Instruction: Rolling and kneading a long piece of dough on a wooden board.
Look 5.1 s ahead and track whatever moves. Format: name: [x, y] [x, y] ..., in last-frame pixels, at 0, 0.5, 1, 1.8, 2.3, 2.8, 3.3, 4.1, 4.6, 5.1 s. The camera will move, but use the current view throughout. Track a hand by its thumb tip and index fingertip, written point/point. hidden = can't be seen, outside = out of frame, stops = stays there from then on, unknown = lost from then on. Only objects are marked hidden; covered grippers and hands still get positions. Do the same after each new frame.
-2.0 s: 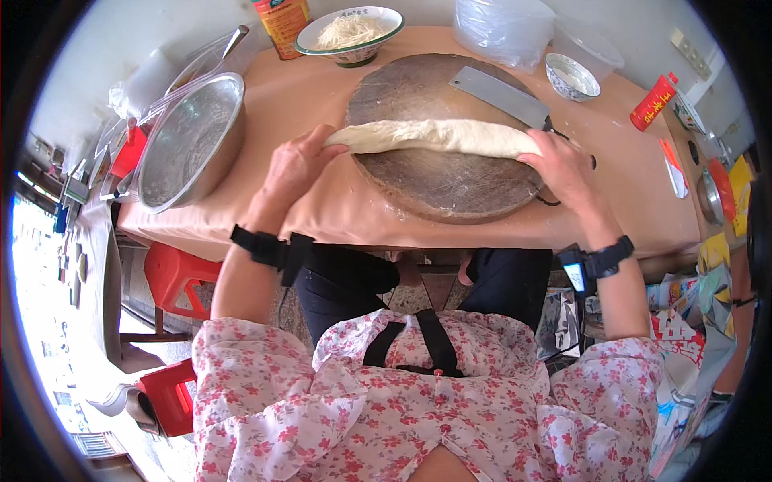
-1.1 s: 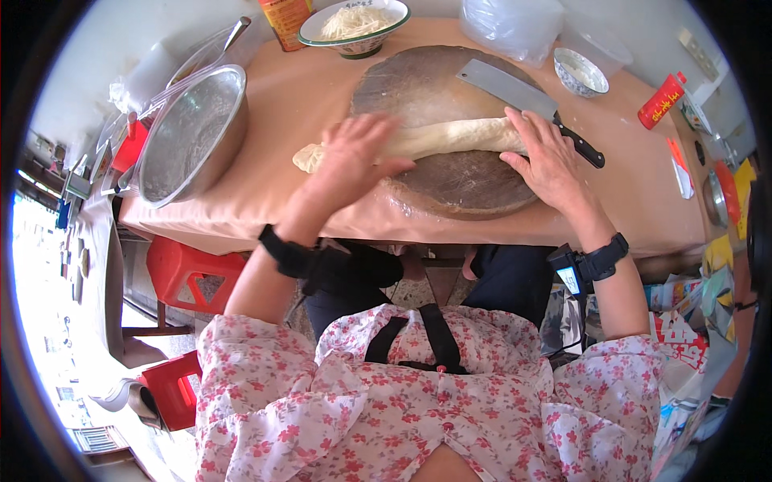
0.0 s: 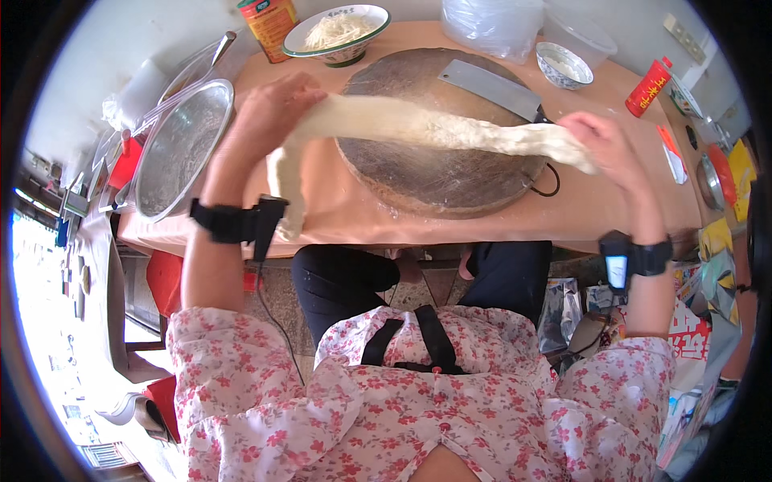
long roll of pale dough: [416, 124] [410, 123] [425, 117] [434, 115] [418, 141] [437, 123] [423, 164] [418, 127] [423, 108] [417, 133]
left hand: [319, 93]/[312, 90] [366, 144]/[361, 105] [306, 99]/[307, 104] [339, 176]/[321, 147] [234, 140]/[245, 152] [340, 165]/[328, 127] [290, 165]/[284, 161] [403, 159]/[389, 108] [425, 116]/[406, 83] [415, 182]/[404, 122]
right hand: [565, 124]/[557, 130] [534, 152]/[532, 123] [627, 155]/[620, 154] [485, 141]/[486, 101] [590, 131]/[583, 135] [505, 152]/[504, 107] [540, 157]/[544, 155] [454, 159]/[462, 120] [441, 120]/[456, 86] [440, 182]/[446, 131]

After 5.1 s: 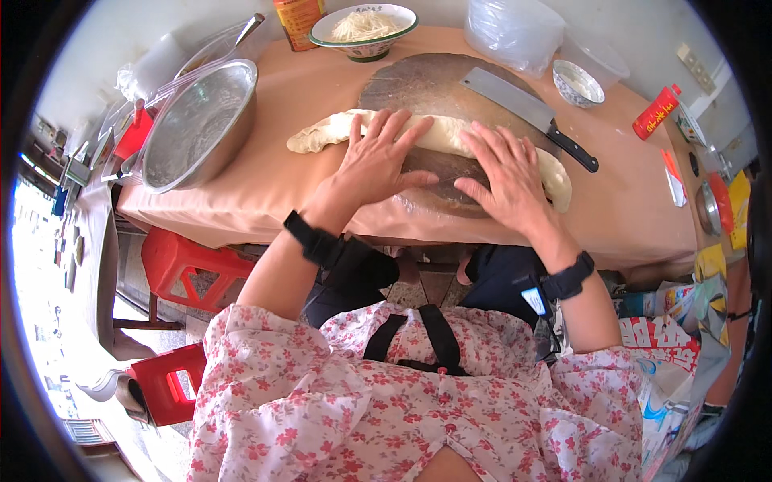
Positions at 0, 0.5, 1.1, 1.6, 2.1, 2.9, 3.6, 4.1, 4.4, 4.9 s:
long roll of pale dough: [439, 134] [446, 137] [446, 133] [440, 157] [447, 123] [440, 150] [426, 151] [423, 133] [425, 127] [425, 158]
left hand: [432, 181]/[428, 121] [456, 189]/[440, 120] [455, 178]/[449, 116] [448, 220]/[441, 147] [464, 150]/[443, 100] [420, 169]/[416, 120] [449, 208]/[451, 142] [468, 158]/[449, 111] [469, 146]/[451, 99] [450, 227]/[458, 155]
right hand: [457, 183]/[467, 135] [456, 173]/[471, 126] [457, 153]/[465, 116] [448, 204]/[460, 150] [448, 118]/[464, 102] [485, 180]/[491, 142] [475, 200]/[488, 152] [476, 144]/[486, 114] [477, 131]/[488, 109] [483, 226]/[493, 173]

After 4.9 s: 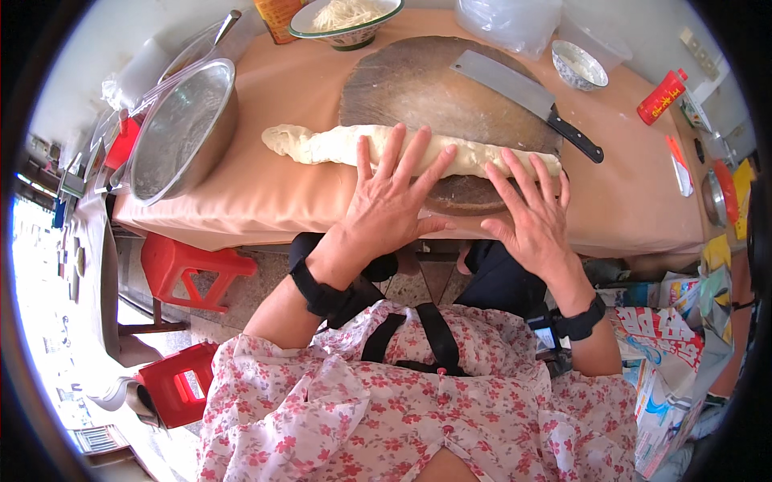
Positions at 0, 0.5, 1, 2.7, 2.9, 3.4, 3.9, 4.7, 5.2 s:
long roll of pale dough: [416, 151] [414, 113] [408, 145] [433, 128] [439, 131] [437, 142] [445, 119] [450, 119] [470, 134]
left hand: [446, 223]/[452, 147] [468, 123]/[439, 81] [446, 222]/[453, 146] [470, 158]/[465, 113] [456, 156]/[451, 112] [430, 173]/[409, 112] [430, 140]/[414, 94] [378, 112]/[377, 92] [423, 140]/[426, 114]
right hand: [480, 222]/[491, 164] [477, 116]/[485, 92] [493, 197]/[502, 146] [487, 144]/[488, 113] [450, 130]/[454, 102] [475, 151]/[479, 126] [471, 129]/[475, 104] [474, 140]/[486, 108] [532, 158]/[540, 131]

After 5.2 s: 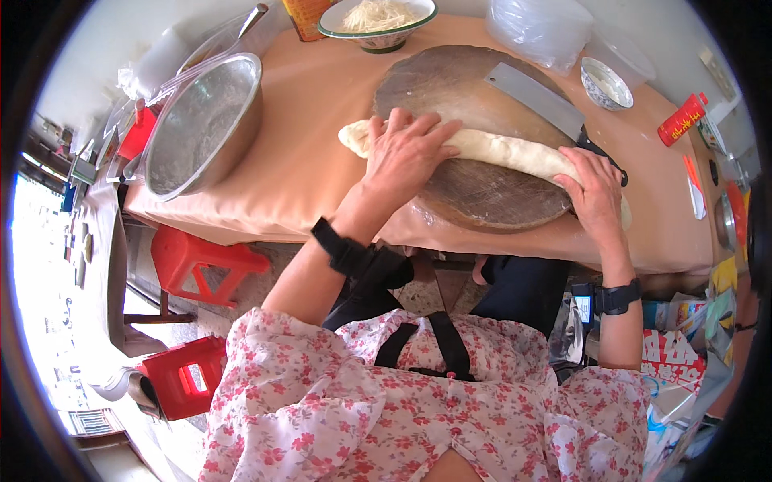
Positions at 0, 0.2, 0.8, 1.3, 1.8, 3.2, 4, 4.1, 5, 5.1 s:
long roll of pale dough: [497, 148] [501, 127] [492, 138] [495, 121] [497, 156] [495, 160] [493, 178] stops
left hand: [450, 151]/[454, 125] [463, 124]/[460, 97] [428, 166]/[411, 113] [445, 112]/[417, 81] [443, 194]/[439, 134] [484, 180]/[475, 114] [443, 239]/[456, 173] [449, 234]/[457, 163] [443, 233]/[449, 165] [438, 222]/[441, 157]
right hand: [555, 176]/[565, 149] [557, 159]/[564, 134] [474, 168]/[482, 115] [472, 134]/[490, 95] [487, 200]/[496, 138] [477, 207]/[493, 144] [475, 229]/[493, 165] [472, 223]/[492, 160] [474, 226]/[490, 164] [474, 230]/[491, 168]

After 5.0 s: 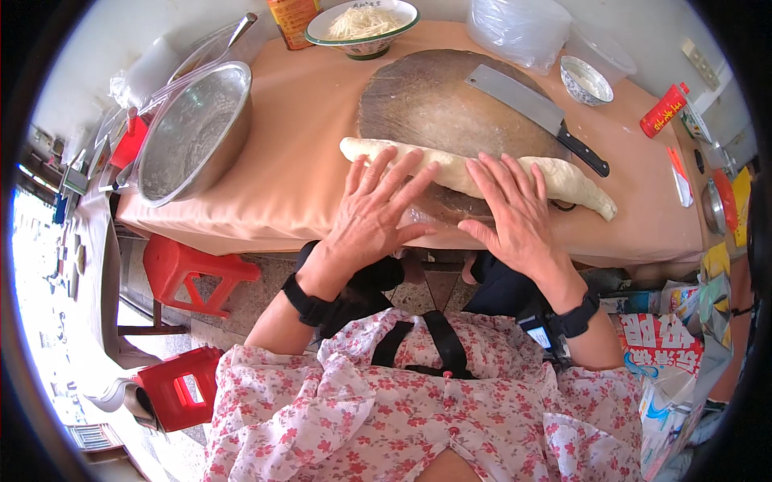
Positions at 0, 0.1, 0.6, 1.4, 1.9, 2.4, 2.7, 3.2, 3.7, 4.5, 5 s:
long roll of pale dough: [478, 175] [478, 175] [484, 140] [481, 165] [477, 158] [466, 143] [462, 134] [460, 168] [461, 131] [459, 125] [449, 158]
left hand: [432, 229]/[435, 162] [426, 219]/[427, 155] [430, 136]/[412, 101] [465, 186]/[455, 125] [433, 170]/[429, 132] [390, 148]/[386, 114] [382, 141]/[379, 109] [474, 217]/[481, 152] [467, 170]/[462, 109] [466, 161]/[455, 101] [442, 199]/[437, 134]
right hand: [462, 221]/[475, 160] [461, 224]/[476, 164] [455, 163]/[470, 117] [513, 178]/[518, 139] [498, 172]/[510, 139] [463, 150]/[471, 122] [467, 141]/[473, 114] [472, 188]/[485, 153] [461, 139]/[473, 116] [454, 133]/[470, 109] [433, 176]/[448, 135]

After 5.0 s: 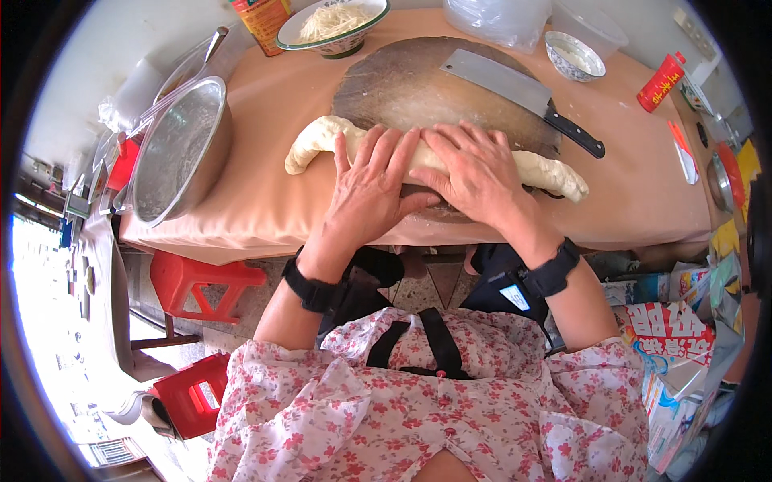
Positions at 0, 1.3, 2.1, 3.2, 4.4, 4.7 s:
long roll of pale dough: [429, 153] [417, 118] [408, 133] stops
left hand: [426, 196]/[415, 129] [396, 135]/[380, 91] [449, 169]/[433, 104] [414, 155]/[412, 102] [417, 137]/[412, 103] [430, 160]/[416, 101]
right hand: [414, 173]/[427, 129] [463, 132]/[471, 100] [468, 153]/[484, 111] [475, 156]/[484, 111] [451, 175]/[460, 121] [445, 171]/[461, 114]

